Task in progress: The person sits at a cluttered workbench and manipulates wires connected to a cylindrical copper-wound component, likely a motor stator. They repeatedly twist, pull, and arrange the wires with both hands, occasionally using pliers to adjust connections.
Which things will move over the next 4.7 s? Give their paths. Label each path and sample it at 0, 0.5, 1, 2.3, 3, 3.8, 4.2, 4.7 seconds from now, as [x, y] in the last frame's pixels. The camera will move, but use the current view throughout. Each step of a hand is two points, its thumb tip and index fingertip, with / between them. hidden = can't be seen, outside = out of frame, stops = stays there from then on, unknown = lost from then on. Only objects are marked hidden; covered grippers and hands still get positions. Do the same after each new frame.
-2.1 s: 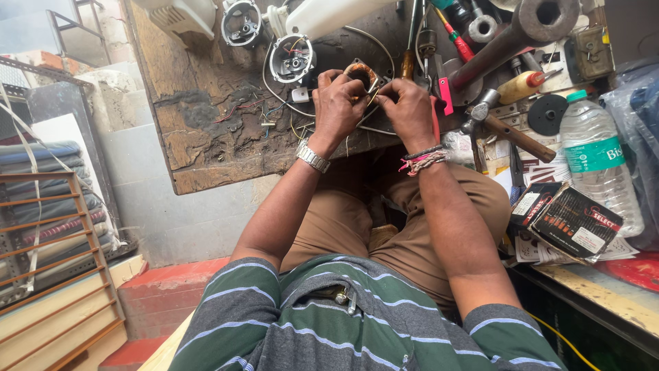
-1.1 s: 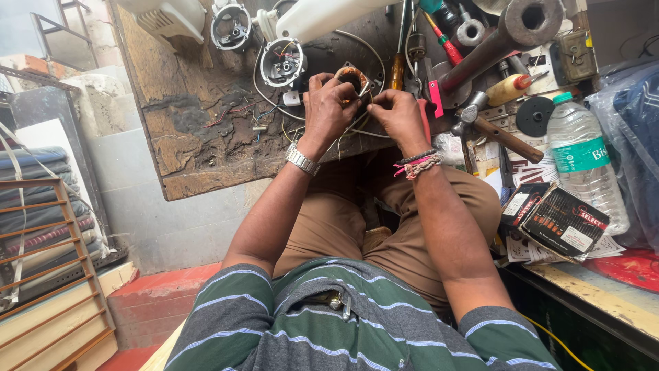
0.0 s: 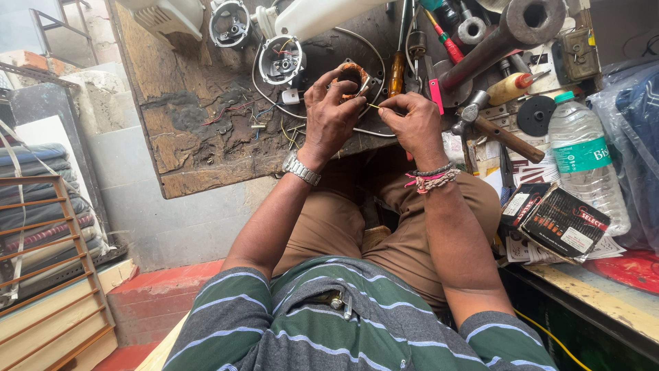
left hand: [360, 108]/[364, 103] [363, 106]/[370, 100] [366, 108]/[373, 97] [367, 105]/[371, 96] [354, 105]/[348, 94] [357, 105]/[352, 101] stops
right hand: [381, 110]/[384, 106] [380, 107]/[383, 103] [378, 104]/[382, 97] [377, 101]/[380, 97] [377, 94]/[384, 92] [374, 108]/[375, 94] [384, 113]/[376, 91] [378, 106]/[376, 105]

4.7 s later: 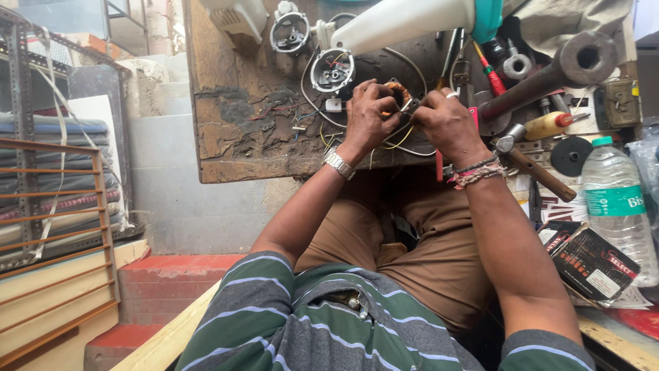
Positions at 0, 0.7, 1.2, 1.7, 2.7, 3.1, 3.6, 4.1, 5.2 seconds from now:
left hand: [397, 117]/[393, 112] [400, 115]/[395, 109] [402, 113]/[397, 109] [398, 117]/[397, 110] [378, 130]/[371, 108] [388, 133]/[390, 137] [372, 156]/[376, 165] [389, 127]/[385, 113] [401, 116]/[396, 111]
right hand: [416, 120]/[415, 119] [413, 117]/[408, 96] [409, 110]/[407, 104] [410, 117]/[404, 103] [404, 109]/[404, 107] [403, 109]/[404, 108] [402, 110]/[405, 108] [405, 110]/[406, 106] [411, 107]/[409, 99]

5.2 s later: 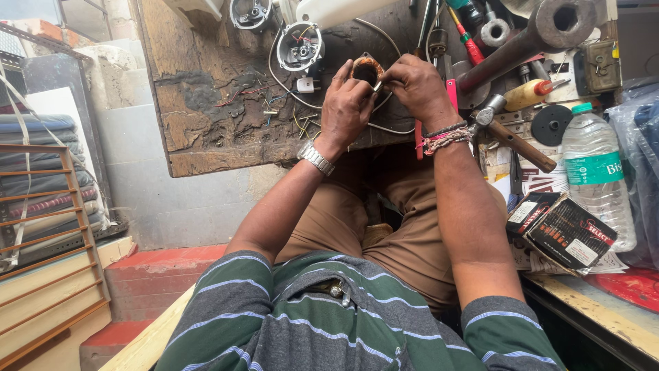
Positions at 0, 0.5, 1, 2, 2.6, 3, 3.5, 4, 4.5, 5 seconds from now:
red-handled pliers: [419, 128] [419, 128] hidden hidden hidden hidden [429, 112] [429, 106] [413, 102] [413, 95]
right hand: [384, 85]/[382, 76] [385, 84]/[381, 81] [385, 83]/[381, 79] [387, 79]/[382, 77] [386, 82]/[383, 78] [385, 83]/[383, 77] [419, 116]/[435, 110] [414, 119]/[442, 91] [410, 120]/[423, 88] [419, 113]/[416, 76]

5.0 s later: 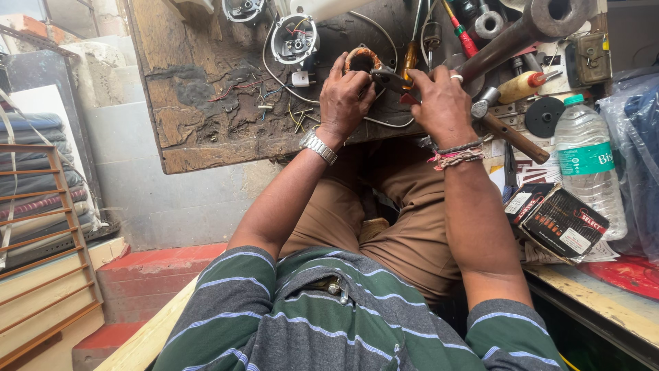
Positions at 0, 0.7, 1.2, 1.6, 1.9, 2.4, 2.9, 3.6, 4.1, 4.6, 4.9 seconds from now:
copper-wound motor stator with lead wires: [361, 64] [364, 64] [364, 64] [364, 66] [359, 65] [366, 57] stops
red-handled pliers: [408, 90] [426, 70] [413, 85] [415, 59] [421, 75] [421, 75] [421, 75] hidden hidden hidden hidden
left hand: [372, 87]/[365, 84] [373, 86]/[367, 83] [374, 84]/[368, 81] [372, 88]/[368, 82] [371, 86]/[366, 80] [376, 81]/[370, 76] [376, 75]/[371, 68] [368, 48]/[361, 41] [363, 28]/[357, 26] [302, 106]/[297, 91] [337, 101]/[335, 93]
right hand: [413, 108]/[410, 71] [415, 84]/[434, 47] [403, 84]/[417, 54] [401, 78]/[409, 54] [367, 105]/[390, 46] [372, 79]/[396, 40] [396, 68]/[389, 50] [385, 62]/[381, 63] stops

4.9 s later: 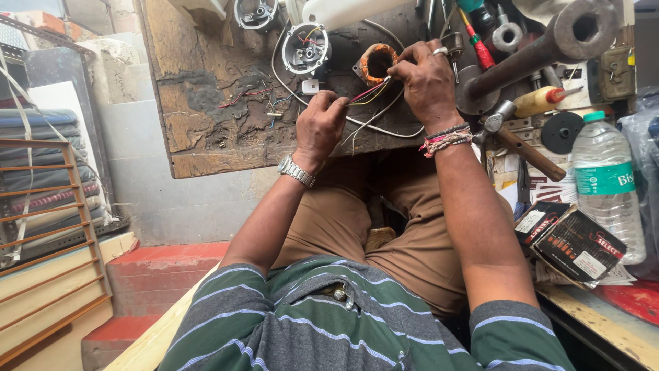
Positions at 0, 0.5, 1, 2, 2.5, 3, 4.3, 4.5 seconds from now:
copper-wound motor stator with lead wires: [378, 64] [380, 63] [380, 63] [381, 63] [382, 61] [381, 62] [385, 91] [385, 91]
left hand: [346, 108]/[345, 101] [346, 115]/[341, 118] [334, 108]/[335, 95] [321, 108]/[315, 108] [343, 119]/[338, 118] [336, 125]/[326, 127] [294, 119]/[287, 112] [301, 149]/[297, 145]
right hand: [397, 70]/[393, 72] [398, 69]/[394, 71] [397, 68]/[395, 71] [397, 68]/[395, 71] [398, 68]/[396, 71] [398, 67]/[395, 70] [468, 305]/[462, 308] [455, 300]/[451, 303]

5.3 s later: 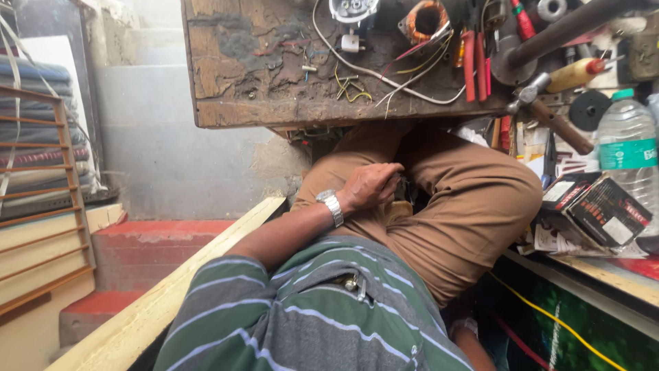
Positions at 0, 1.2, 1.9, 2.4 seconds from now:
soldering iron with taped cord: hidden [447, 208] [367, 101] [396, 113]
left hand: [396, 180]/[400, 168] [454, 200]/[485, 216] [365, 85]/[384, 83] [406, 116]/[417, 113]
right hand: [455, 279]/[452, 279] [428, 306]/[431, 289] [429, 286]/[429, 274] [403, 210]/[397, 204]

